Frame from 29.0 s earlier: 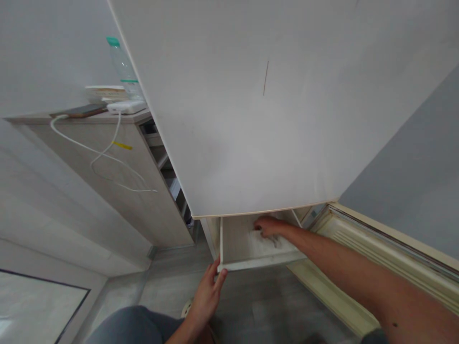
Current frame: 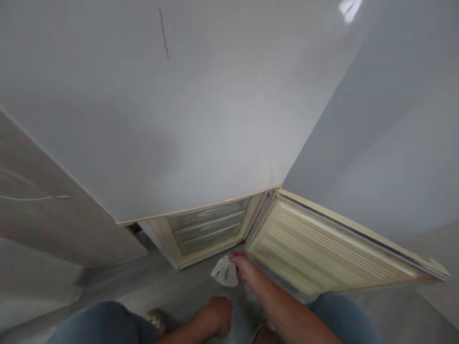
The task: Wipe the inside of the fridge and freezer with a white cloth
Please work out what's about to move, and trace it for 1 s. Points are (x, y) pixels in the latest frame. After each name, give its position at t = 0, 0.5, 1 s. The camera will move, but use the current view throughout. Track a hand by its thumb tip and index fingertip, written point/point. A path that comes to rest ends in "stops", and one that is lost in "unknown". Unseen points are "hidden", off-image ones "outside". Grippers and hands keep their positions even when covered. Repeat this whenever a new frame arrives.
white cloth: (225, 271) (277, 298) (307, 237)
right hand: (227, 257)/(232, 255) (290, 275)/(287, 275) (318, 232)/(312, 226)

